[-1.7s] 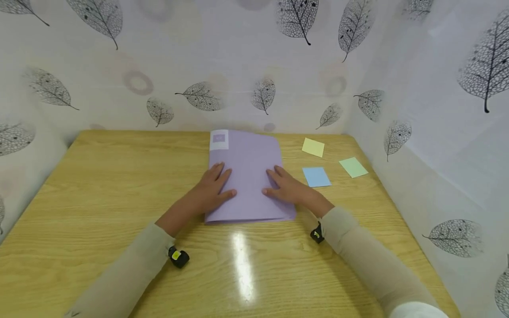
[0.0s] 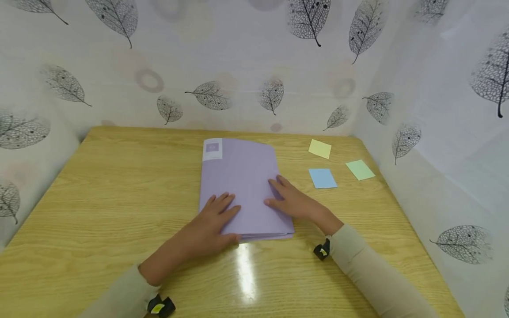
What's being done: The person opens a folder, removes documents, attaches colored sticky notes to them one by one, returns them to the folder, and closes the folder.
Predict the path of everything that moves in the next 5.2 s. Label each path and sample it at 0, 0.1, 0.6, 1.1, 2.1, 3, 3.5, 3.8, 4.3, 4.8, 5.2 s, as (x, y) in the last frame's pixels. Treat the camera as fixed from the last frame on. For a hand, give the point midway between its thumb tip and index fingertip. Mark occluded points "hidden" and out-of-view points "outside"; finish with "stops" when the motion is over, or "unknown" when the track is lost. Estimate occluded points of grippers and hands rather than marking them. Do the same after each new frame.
purple folder: (244, 188) (244, 188) (246, 188) (245, 181) (195, 186) (184, 185) (185, 188) stops
left hand: (239, 223) (239, 222) (236, 220) (228, 212) (169, 210) (98, 221) (127, 217) (150, 210) (194, 194) (203, 197) (203, 198)
right hand: (268, 189) (270, 188) (287, 175) (269, 195) unknown

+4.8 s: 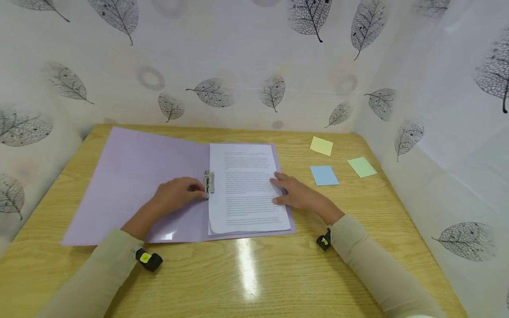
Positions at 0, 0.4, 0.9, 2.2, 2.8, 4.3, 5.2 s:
left hand: (204, 194) (205, 195) (204, 198) (208, 161) (208, 159) (151, 229) (152, 221)

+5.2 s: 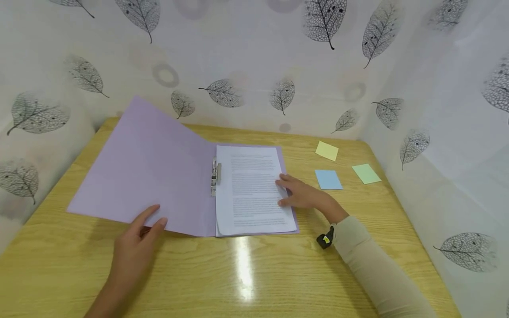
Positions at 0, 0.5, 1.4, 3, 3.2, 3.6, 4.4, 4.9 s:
purple folder: (194, 184) (195, 182) (141, 166) hidden (107, 153) stops
left hand: (160, 212) (157, 210) (88, 181) unknown

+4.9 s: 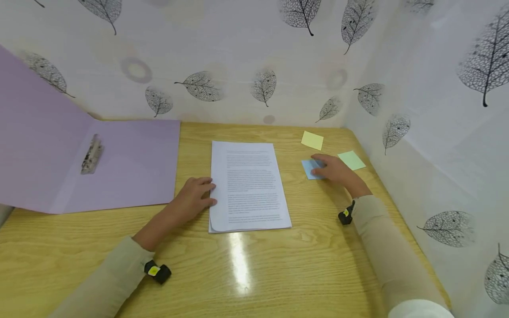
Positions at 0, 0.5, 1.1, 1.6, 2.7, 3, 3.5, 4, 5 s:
blue sticky note pad: (315, 169) (315, 170) (295, 173) (252, 190) (241, 180) (242, 181) stops
right hand: (311, 163) (313, 166) (299, 162) (254, 176) (238, 181) (241, 176) (245, 174) (240, 185) (245, 178)

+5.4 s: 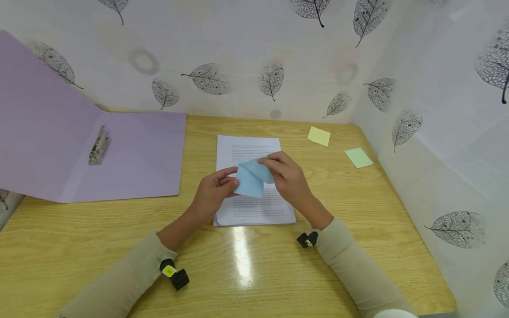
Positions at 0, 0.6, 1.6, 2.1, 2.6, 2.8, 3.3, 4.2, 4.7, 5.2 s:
blue sticky note pad: (248, 184) (248, 185) (167, 212) (153, 230) (141, 226) stops
single blue sticky note: (258, 170) (268, 166) (276, 159) (275, 160) (274, 162) (273, 163) (261, 167) (244, 180) (249, 192) (241, 199)
left hand: (238, 175) (234, 179) (153, 207) (138, 222) (131, 228) (127, 226) (175, 199) (233, 168) (238, 177) (229, 182)
right hand: (263, 165) (275, 156) (286, 153) (285, 155) (283, 156) (282, 157) (273, 160) (250, 189) (255, 176) (249, 184)

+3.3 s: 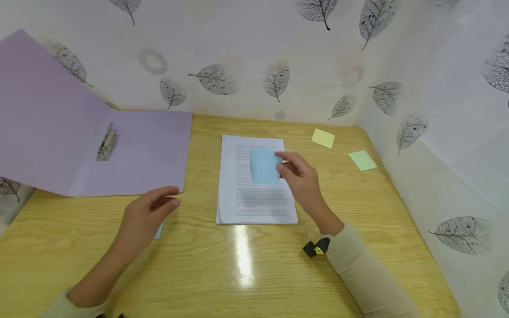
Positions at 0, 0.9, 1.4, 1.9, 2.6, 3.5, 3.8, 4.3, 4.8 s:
single blue sticky note: (265, 166) (247, 179) (252, 191) (244, 198) (238, 204) stops
left hand: (179, 196) (237, 167) (241, 176) (232, 180) (228, 189) (230, 187) (227, 188) stops
right hand: (276, 160) (253, 188) (259, 175) (252, 183) (247, 193) (244, 190) (253, 188) (254, 188) (274, 172)

